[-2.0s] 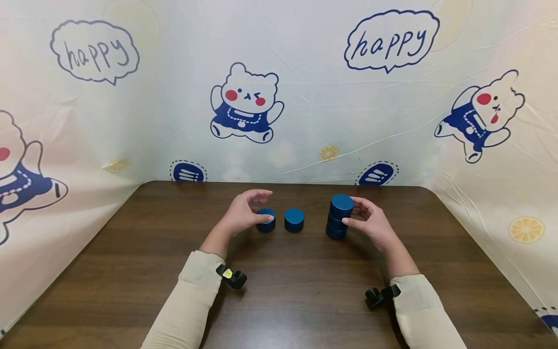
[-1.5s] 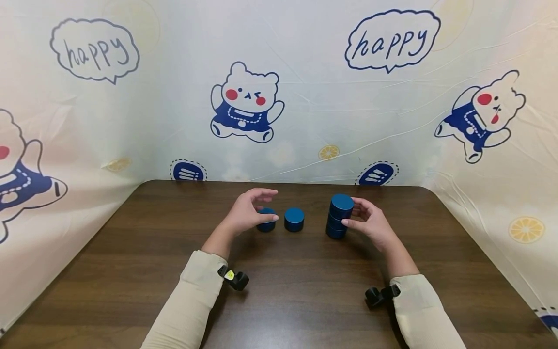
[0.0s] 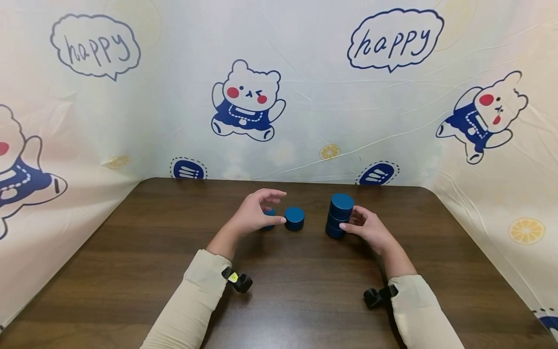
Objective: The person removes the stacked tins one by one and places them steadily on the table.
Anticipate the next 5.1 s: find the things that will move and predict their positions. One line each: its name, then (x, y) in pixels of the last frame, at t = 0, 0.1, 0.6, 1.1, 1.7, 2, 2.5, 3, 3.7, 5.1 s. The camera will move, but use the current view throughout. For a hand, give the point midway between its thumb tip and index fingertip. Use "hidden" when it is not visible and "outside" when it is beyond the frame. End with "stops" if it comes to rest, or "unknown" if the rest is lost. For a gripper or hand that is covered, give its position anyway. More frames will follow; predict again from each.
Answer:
left hand: (277, 207) (278, 208) (288, 213) (299, 216) (305, 213) (307, 208) (314, 204) (322, 203) (329, 203) (335, 204)

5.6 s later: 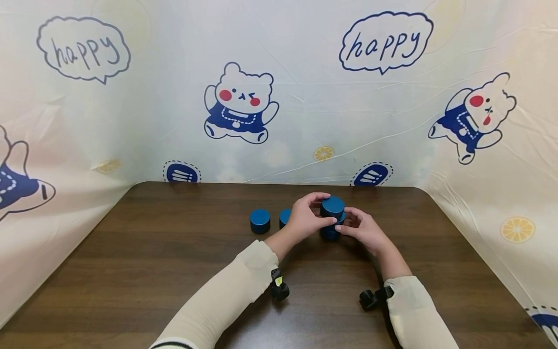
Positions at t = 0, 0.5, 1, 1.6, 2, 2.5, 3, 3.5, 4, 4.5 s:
round blue tin: (332, 208) (328, 208) (326, 211) (321, 212) (316, 211) (309, 210) (303, 209) (295, 209) (285, 208) (277, 207)
left hand: (325, 207) (320, 207) (318, 210) (313, 211) (308, 211) (302, 210) (295, 208) (287, 209) (276, 207) (267, 207)

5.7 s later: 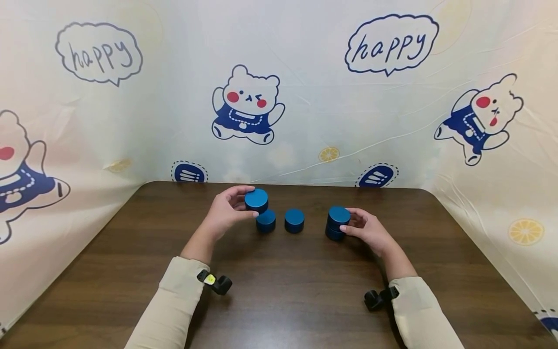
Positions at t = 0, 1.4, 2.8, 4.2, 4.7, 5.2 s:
round blue tin: (256, 202) (237, 208) (236, 220) stops
left hand: (248, 200) (229, 207) (227, 220) (230, 202) (233, 200) (238, 199)

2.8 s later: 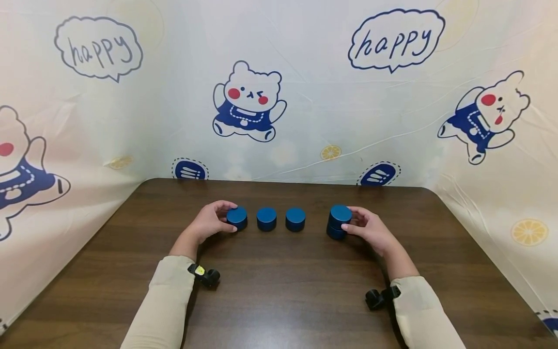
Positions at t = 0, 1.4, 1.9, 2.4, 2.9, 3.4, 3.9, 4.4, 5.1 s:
left hand: (227, 217) (231, 200) (234, 197) (239, 197) (245, 198) (257, 203) (273, 210) (289, 213) (312, 212)

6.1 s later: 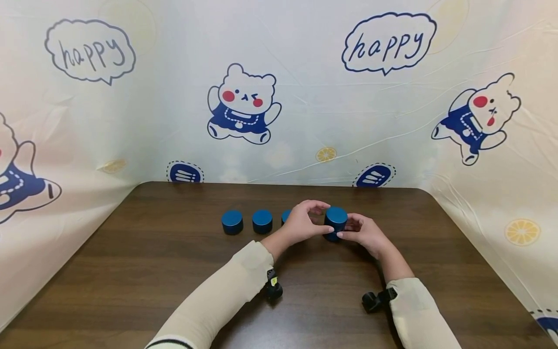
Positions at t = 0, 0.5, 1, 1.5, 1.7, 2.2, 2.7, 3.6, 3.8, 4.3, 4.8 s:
round blue tin: (337, 218) (336, 218) (336, 218) (335, 218) (334, 219) (331, 221) (326, 223) (313, 224) (309, 223) (301, 223) (291, 221)
left hand: (324, 218) (331, 218) (330, 218) (329, 217) (328, 218) (325, 220) (321, 222) (307, 222) (302, 221) (293, 221) (283, 219)

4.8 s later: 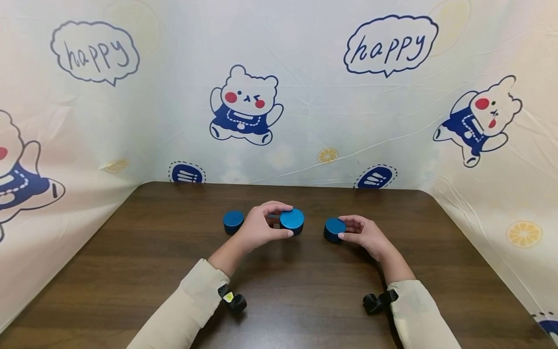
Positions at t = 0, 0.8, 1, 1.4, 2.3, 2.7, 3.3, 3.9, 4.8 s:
round blue tin: (292, 222) (276, 220) (272, 218) (268, 217) (246, 211) (236, 208) (218, 204) (206, 207) (207, 218)
left hand: (284, 220) (268, 218) (265, 217) (260, 216) (239, 209) (227, 205) (209, 201) (196, 205) (198, 217)

